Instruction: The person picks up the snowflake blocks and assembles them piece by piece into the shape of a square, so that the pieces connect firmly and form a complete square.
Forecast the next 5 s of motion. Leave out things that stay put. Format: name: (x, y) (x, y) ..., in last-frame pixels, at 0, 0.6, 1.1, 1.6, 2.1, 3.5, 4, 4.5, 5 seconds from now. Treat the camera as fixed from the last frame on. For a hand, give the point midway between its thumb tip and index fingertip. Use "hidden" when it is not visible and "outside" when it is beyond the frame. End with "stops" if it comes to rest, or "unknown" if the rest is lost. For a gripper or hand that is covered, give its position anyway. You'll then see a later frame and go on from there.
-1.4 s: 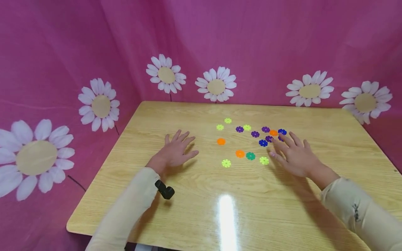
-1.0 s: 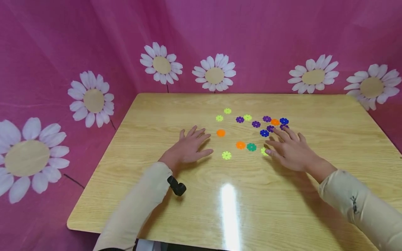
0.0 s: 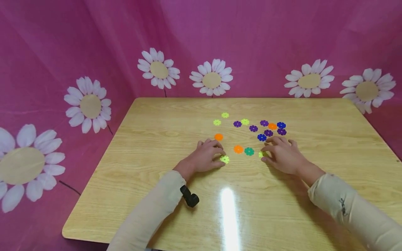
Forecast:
yellow-green snowflake block: (225, 160) (225, 158) (222, 153) (229, 155) (233, 156) hidden hidden hidden hidden
yellow-green snowflake block: (261, 155) (260, 154) (248, 155) (239, 154) (237, 153) (233, 152) stops
left hand: (227, 159) (225, 155) (222, 148) (230, 150) (233, 151) (233, 148) (230, 149) stops
right hand: (262, 155) (261, 153) (251, 153) (242, 153) (241, 153) (245, 147) (249, 152) (251, 151) (251, 149)

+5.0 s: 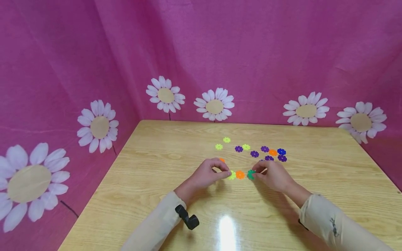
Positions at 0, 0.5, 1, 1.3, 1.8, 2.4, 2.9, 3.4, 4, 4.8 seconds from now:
teal green snowflake block: (251, 174) (249, 173) (244, 173) (242, 174) (241, 176) (240, 175) (241, 176) (241, 176) (238, 176) (235, 177)
left hand: (231, 171) (232, 171) (233, 171) (232, 171) (234, 172) (235, 170) (237, 171) (240, 171) (237, 172) (234, 173)
right hand: (253, 171) (252, 169) (247, 169) (245, 170) (244, 172) (244, 170) (243, 171) (244, 171) (250, 165) (271, 164)

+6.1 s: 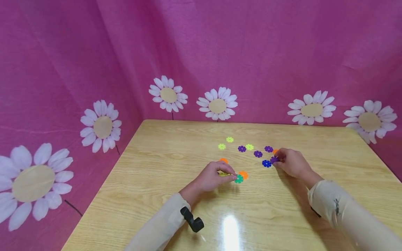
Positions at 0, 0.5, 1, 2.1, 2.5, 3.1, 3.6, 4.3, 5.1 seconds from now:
yellow-green snowflake block: (223, 174) (223, 174) (224, 174) (223, 173) (224, 175) (225, 180) (225, 184) (224, 190) (221, 187)
yellow-green snowflake block: (231, 175) (231, 175) (231, 174) hidden hidden hidden (234, 181) (231, 185) (227, 181)
purple snowflake block: (274, 160) (273, 161) (262, 167) (248, 174) (247, 174) (244, 173) (247, 177) (243, 176) (239, 173)
left hand: (238, 175) (237, 176) (239, 174) (238, 171) (239, 171) (238, 169) (236, 166) (241, 175) (236, 173)
right hand: (274, 159) (274, 160) (264, 164) (251, 172) (250, 172) (247, 171) (249, 174) (245, 174) (249, 171)

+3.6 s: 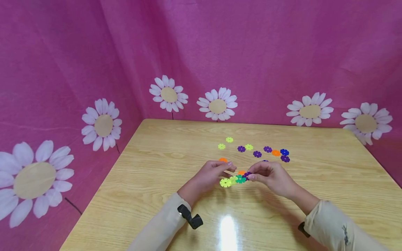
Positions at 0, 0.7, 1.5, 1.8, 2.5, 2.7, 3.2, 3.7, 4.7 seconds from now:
yellow-green snowflake block: (225, 183) (224, 189) (221, 186) stops
yellow-green snowflake block: (234, 180) (231, 184) (227, 180) stops
teal green snowflake block: (241, 179) (238, 181) (234, 179) (233, 178) stops
purple snowflake block: (247, 176) (242, 175) (238, 172) (237, 171) (237, 172) (237, 172) stops
left hand: (236, 165) (240, 174) (236, 172) (235, 172) stops
right hand: (249, 173) (245, 173) (248, 171) (248, 174) (245, 172) (244, 173) (245, 172) (245, 168) (245, 162)

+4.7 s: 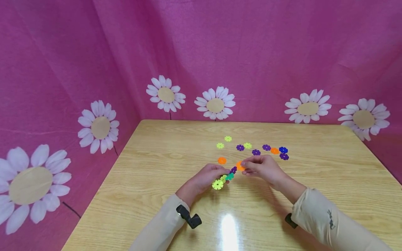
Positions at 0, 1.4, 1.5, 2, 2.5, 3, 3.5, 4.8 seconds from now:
yellow-green snowflake block: (217, 184) (218, 185) (218, 184) (220, 188) (222, 191) (224, 195) (228, 203) (226, 199)
yellow-green snowflake block: (224, 178) (224, 180) (224, 180) (226, 183) (227, 186) (229, 188) (232, 195) (229, 191)
teal green snowflake block: (229, 177) (231, 179) (232, 178) (233, 173) (233, 177) (234, 184) (235, 187) (231, 184)
purple snowflake block: (233, 170) (236, 172) (237, 172) (239, 170) (240, 171) (239, 177) (238, 180) (234, 177)
orange snowflake block: (241, 166) (242, 170) (243, 171) (246, 170) (246, 171) (244, 173) (243, 175) (238, 171)
left hand: (231, 172) (234, 173) (234, 171) (237, 163) (239, 170) (239, 168) (241, 172) (237, 169)
right hand: (243, 161) (245, 167) (246, 167) (249, 166) (249, 168) (246, 168) (243, 169) (257, 152)

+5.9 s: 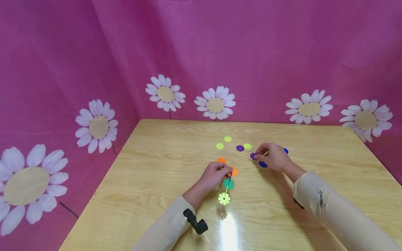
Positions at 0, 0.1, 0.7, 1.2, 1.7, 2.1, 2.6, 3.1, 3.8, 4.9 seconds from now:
yellow-green snowflake block: (224, 199) (224, 199) (225, 199) (226, 200) (227, 199) (225, 197) (232, 204) (246, 211) (234, 206) (230, 203)
yellow-green snowflake block: (227, 191) (226, 191) (227, 191) (228, 192) (230, 191) (228, 189) (233, 195) (243, 201) (233, 197) (229, 194)
teal green snowflake block: (229, 184) (228, 184) (229, 184) (230, 184) (231, 183) (230, 183) (234, 187) (241, 193) (234, 190) (229, 186)
purple snowflake block: (231, 177) (231, 177) (230, 177) (231, 177) (233, 176) (232, 176) (235, 179) (238, 185) (233, 183) (229, 180)
orange snowflake block: (234, 172) (234, 171) (234, 171) (235, 171) (236, 170) (235, 170) (237, 173) (238, 181) hidden (227, 169)
purple snowflake block: (254, 156) (254, 158) (248, 170) (244, 173) (242, 172) (241, 172) (242, 173) (244, 174) (241, 175) (237, 171)
left hand: (233, 169) (233, 169) (234, 169) (234, 168) (236, 167) (236, 167) (237, 169) (243, 173) (242, 172) (238, 169)
right hand: (256, 154) (257, 156) (251, 168) (246, 172) (244, 171) (243, 172) (244, 173) (244, 173) (244, 171) (262, 162)

